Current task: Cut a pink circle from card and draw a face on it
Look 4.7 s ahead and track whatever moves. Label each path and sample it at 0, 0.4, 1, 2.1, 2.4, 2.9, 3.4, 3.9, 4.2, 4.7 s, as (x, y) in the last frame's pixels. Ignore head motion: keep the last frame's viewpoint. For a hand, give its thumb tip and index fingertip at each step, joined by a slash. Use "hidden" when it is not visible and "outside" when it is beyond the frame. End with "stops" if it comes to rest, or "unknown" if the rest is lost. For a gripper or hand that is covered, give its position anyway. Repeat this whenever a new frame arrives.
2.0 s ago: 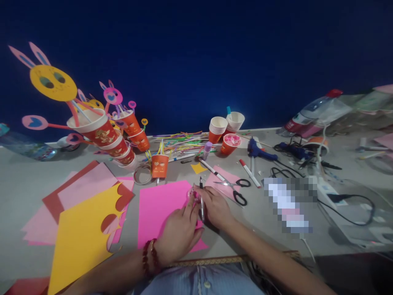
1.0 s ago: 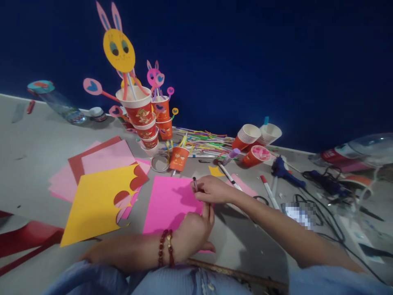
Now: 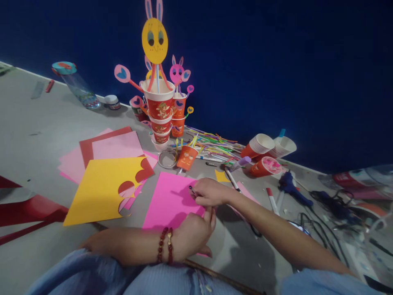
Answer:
black and white pen: (193, 191) (200, 180) (222, 181) (241, 215) (235, 220) (233, 220) (242, 213) (262, 199) (262, 200) (246, 199)
small tape roll: hidden (211, 202) (211, 201) (211, 201) (209, 192) (209, 170) stops
left hand: (211, 257)/(214, 209) (210, 257)/(214, 209) (210, 258)/(215, 210) (203, 213)/(211, 204) (209, 190)/(209, 193) (209, 175)/(213, 173) (201, 189)/(206, 182) (202, 188)/(204, 186) (202, 185)/(203, 187) (201, 184)/(204, 186)
right hand: (195, 199)/(198, 201) (201, 190)/(202, 192) (217, 186)/(216, 189) (232, 206)/(226, 197) (229, 212)/(224, 200) (228, 213)/(224, 201) (243, 214)/(232, 197) (264, 204)/(258, 185) (262, 203)/(257, 200) (250, 204)/(244, 198)

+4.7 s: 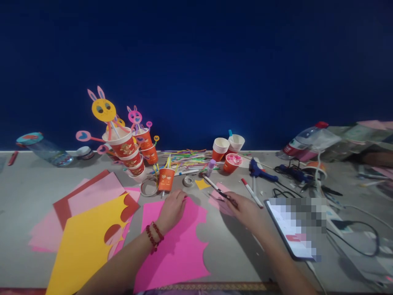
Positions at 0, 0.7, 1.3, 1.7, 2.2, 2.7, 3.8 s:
black and white pen: (225, 196) (211, 183) (201, 179) (200, 180) (201, 178) (202, 178) (200, 184)
left hand: (184, 198)/(187, 199) (195, 173)/(193, 168) (194, 174)/(193, 169) (196, 175)/(195, 170) (196, 174)/(196, 175) (196, 175)/(198, 178) (189, 211)/(192, 197)
right hand: (228, 199)/(224, 196) (213, 185)/(213, 184) (207, 181)/(203, 178) (206, 183)/(203, 180) (206, 182)/(203, 176) (208, 184)/(205, 178) (236, 214)/(232, 208)

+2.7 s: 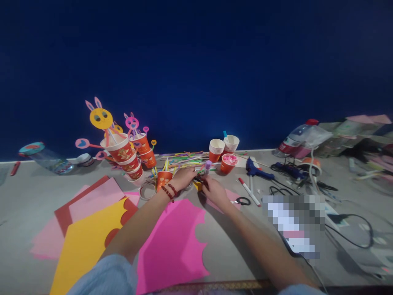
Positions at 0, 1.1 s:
left hand: (193, 177)/(195, 179) (188, 213)/(190, 198)
right hand: (205, 185)/(202, 180) (233, 213)/(229, 207)

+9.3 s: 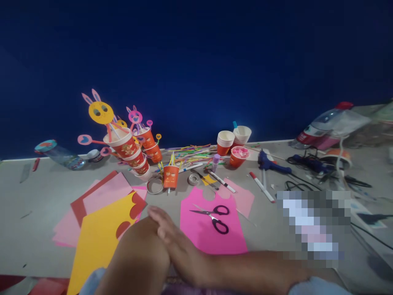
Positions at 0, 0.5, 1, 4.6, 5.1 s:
bright pink card sheet: (210, 225) (210, 225) (210, 225) (206, 232) (201, 232)
right hand: (156, 234)/(143, 212) (216, 217)/(211, 213) (224, 220)/(222, 217) unknown

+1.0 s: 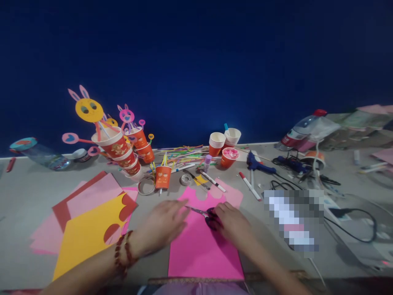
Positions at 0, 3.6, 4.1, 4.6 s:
bright pink card sheet: (204, 235) (197, 231) (192, 231) (189, 230)
black-handled scissors: (206, 215) hidden hidden (206, 202)
left hand: (182, 216)/(183, 207) (177, 203)/(181, 199) stops

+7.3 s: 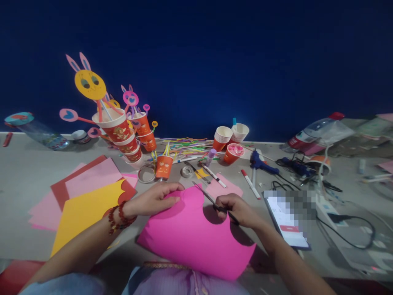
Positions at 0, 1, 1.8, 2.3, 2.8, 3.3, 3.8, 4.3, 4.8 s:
bright pink card sheet: (194, 233) (193, 236) (192, 239) (198, 225) (176, 208) (173, 206) (168, 212) (162, 214) (158, 213)
black-handled scissors: (217, 206) (220, 206) (223, 206) (228, 202) (233, 195) (227, 204) (224, 204) (221, 207) (220, 208)
left hand: (178, 198)/(184, 197) (181, 200)/(187, 199) (183, 202)/(188, 203) (178, 197)/(187, 186) (132, 191)/(150, 192) (153, 195)/(152, 194) (151, 197)/(148, 197) (148, 196)/(145, 193) (147, 193)/(144, 188)
right hand: (214, 215)/(225, 215) (218, 215)/(232, 211) (222, 216)/(237, 211) (224, 209)/(236, 209) (225, 198)/(234, 207) (225, 209)/(224, 216) (223, 211)/(221, 218) (221, 213)/(222, 220) (220, 214)/(223, 222)

